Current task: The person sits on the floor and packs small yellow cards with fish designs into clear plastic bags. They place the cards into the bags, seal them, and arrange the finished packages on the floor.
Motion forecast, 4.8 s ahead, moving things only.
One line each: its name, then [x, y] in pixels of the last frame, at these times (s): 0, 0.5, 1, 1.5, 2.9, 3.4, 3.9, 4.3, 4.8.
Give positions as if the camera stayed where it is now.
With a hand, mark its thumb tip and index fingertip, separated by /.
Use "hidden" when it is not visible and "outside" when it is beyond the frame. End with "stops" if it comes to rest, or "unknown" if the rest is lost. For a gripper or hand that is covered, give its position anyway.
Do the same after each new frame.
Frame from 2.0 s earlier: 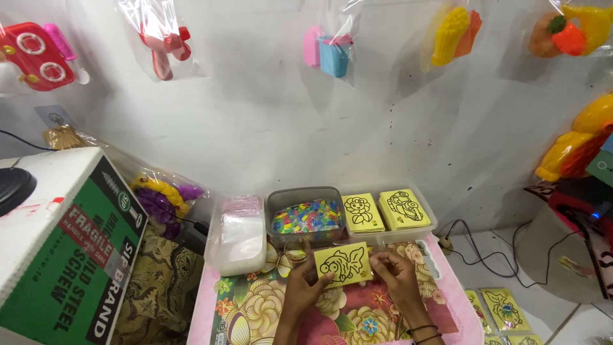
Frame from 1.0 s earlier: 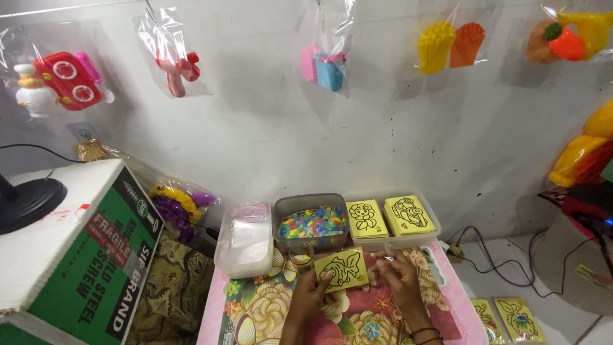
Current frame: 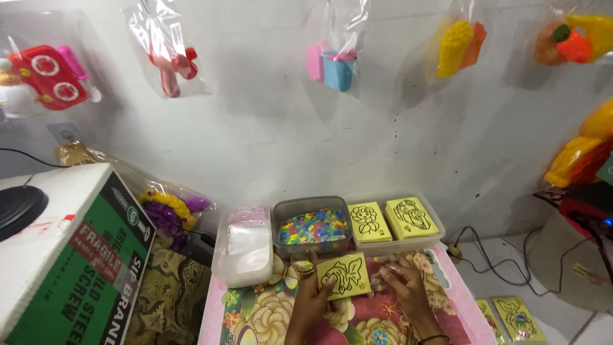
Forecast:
clear plastic bag: [356, 273] [355, 277] [356, 277] [357, 275] [353, 286] [352, 281] [353, 275] stops
thin wooden stick: hidden hidden hidden hidden hidden [313, 249] [378, 253] [425, 255] [415, 264]
right hand: [383, 271]/[374, 276] [386, 272]/[375, 275] [382, 276]/[368, 269] [386, 269]/[378, 275] [306, 278]/[303, 276] [318, 246]/[314, 241] [427, 275]/[427, 278] [425, 279]/[425, 281] [434, 283]/[433, 286]

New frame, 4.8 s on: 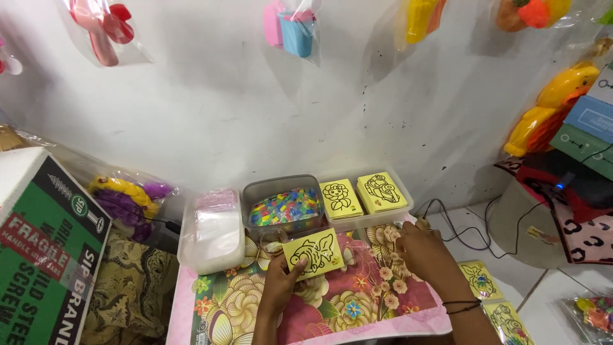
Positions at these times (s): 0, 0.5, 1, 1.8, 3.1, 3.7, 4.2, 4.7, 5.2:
yellow card with fish drawing: [313, 254] [313, 253] [315, 256] [319, 264] stops
clear plastic bag: [325, 251] [325, 250] [328, 253] [332, 262] stops
thin wooden stick: [386, 237] [377, 246] [364, 245] [332, 257] hidden hidden hidden hidden hidden
right hand: [405, 254]/[404, 257] [384, 253]/[382, 248] [375, 249]/[371, 244] [331, 263]/[330, 261] [331, 275]/[330, 270] [332, 280]/[330, 272] [334, 273]/[331, 257] [367, 242]/[361, 246] [383, 232]/[373, 236]

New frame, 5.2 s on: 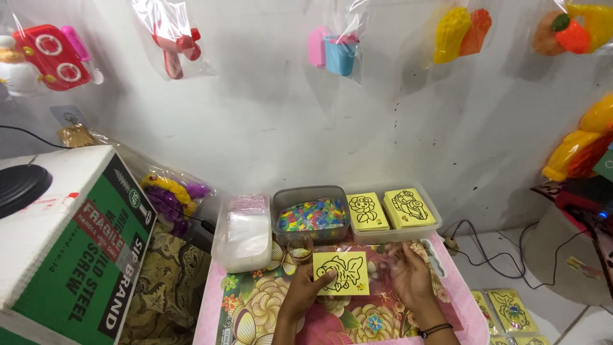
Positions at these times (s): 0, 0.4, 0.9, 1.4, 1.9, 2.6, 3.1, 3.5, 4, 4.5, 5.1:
clear plastic bag: [354, 272] [354, 271] [352, 270] [351, 269] [351, 260] [350, 260] [349, 260] [348, 262] stops
right hand: [407, 245]/[397, 248] [399, 247]/[381, 254] [391, 249]/[369, 251] [387, 253]/[366, 258] [373, 266]/[360, 263] [375, 264]/[363, 265] [389, 254]/[382, 250] [399, 214]/[391, 213] [337, 214]/[342, 207] [338, 205]/[336, 208] [407, 258]/[401, 249]

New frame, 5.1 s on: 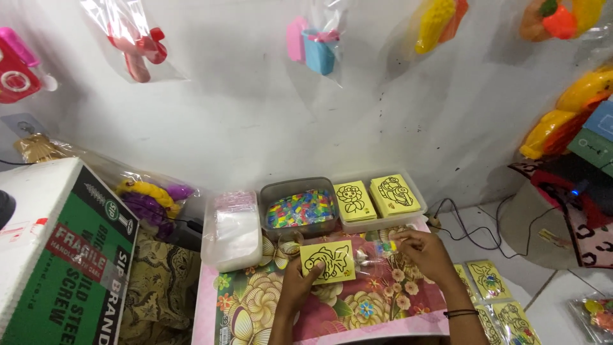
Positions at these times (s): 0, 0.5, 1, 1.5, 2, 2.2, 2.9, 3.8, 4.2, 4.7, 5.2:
yellow card with fish drawing: [328, 263] [330, 264] [333, 268] [331, 273] [331, 273] [332, 273] [333, 275] [337, 272] [336, 274] [336, 273] [326, 259]
clear plastic bag: [340, 261] [343, 262] [343, 265] [342, 272] [342, 272] [343, 273] [346, 273] [348, 271] [348, 273] [348, 272] [334, 255]
small packet of colorful pieces: [386, 247] [348, 254] [341, 258] [331, 267] [332, 265] [332, 265] [331, 268] [330, 265] [327, 269] [326, 269] [314, 256]
left hand: [322, 266]/[323, 265] [324, 271]/[323, 271] [326, 274]/[325, 269] [325, 274]/[326, 269] [327, 273]/[328, 271] [328, 273]/[329, 270] [331, 274]/[330, 271] [329, 267]/[331, 268] [329, 269]/[329, 270] [329, 268]/[331, 269] [312, 258]/[321, 255]
right hand: [398, 248]/[392, 239] [369, 254]/[365, 248] [352, 254]/[354, 232] [347, 262]/[347, 264] [344, 266]/[347, 267] [347, 267]/[348, 265] [345, 268]/[347, 269] [345, 266]/[344, 262] [343, 270]/[346, 268] [340, 269]/[346, 268] [375, 245]/[357, 252]

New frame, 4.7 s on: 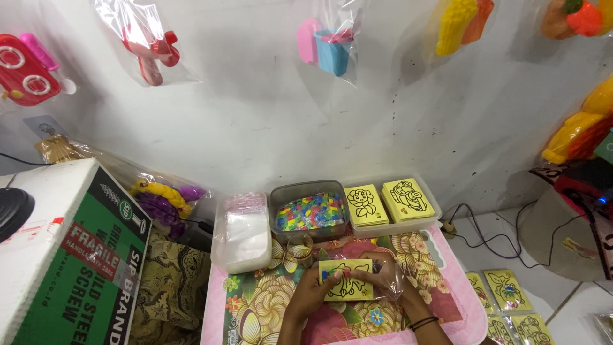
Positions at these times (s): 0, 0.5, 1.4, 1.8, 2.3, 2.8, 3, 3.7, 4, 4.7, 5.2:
yellow card with fish drawing: [346, 280] [335, 264] [348, 270] [344, 269] [342, 269] [343, 271] [344, 273] [344, 278] [342, 279] [341, 271] [342, 271]
clear plastic bag: [358, 279] [344, 260] [350, 262] [343, 260] [341, 260] [344, 262] [345, 264] [347, 269] [345, 270] [342, 262] [342, 261]
small packet of colorful pieces: [335, 275] [324, 261] [348, 283] [347, 280] [345, 278] [344, 281] [345, 283] [344, 289] [340, 288] [342, 281] [343, 280]
left hand: [339, 274]/[341, 275] [322, 263]/[331, 261] [336, 275]/[341, 272] [338, 276]/[335, 256] [337, 275]/[332, 256] [338, 277]/[335, 257] [339, 278]/[336, 259] [338, 281]/[338, 264] [335, 279]/[334, 261] [337, 273]/[334, 258] [338, 274]/[336, 258]
right hand: [350, 275]/[356, 274] [386, 251]/[367, 258] [367, 264]/[365, 260] [364, 272]/[359, 267] [363, 276]/[358, 267] [364, 274]/[359, 260] [365, 270]/[361, 261] [364, 267]/[362, 262] [362, 272]/[362, 268] [361, 276]/[356, 257] [362, 273]/[360, 251]

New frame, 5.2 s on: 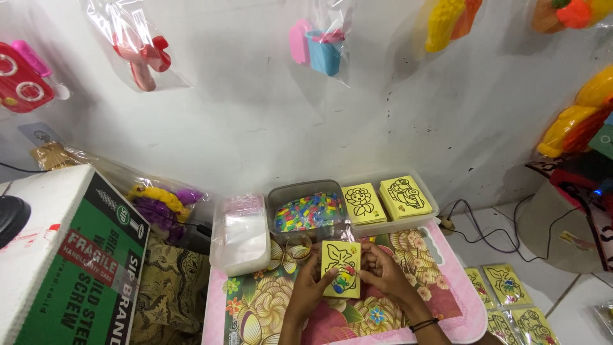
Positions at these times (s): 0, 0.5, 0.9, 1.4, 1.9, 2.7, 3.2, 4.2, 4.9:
small packet of colorful pieces: [342, 279] [342, 281] [342, 278] [344, 274] [342, 276] [347, 268] stops
right hand: [361, 272]/[358, 249] [360, 273]/[362, 247] [357, 277]/[359, 240] [353, 279]/[357, 235] [359, 272]/[360, 236] [366, 273]/[363, 235] [362, 275]/[362, 234] stops

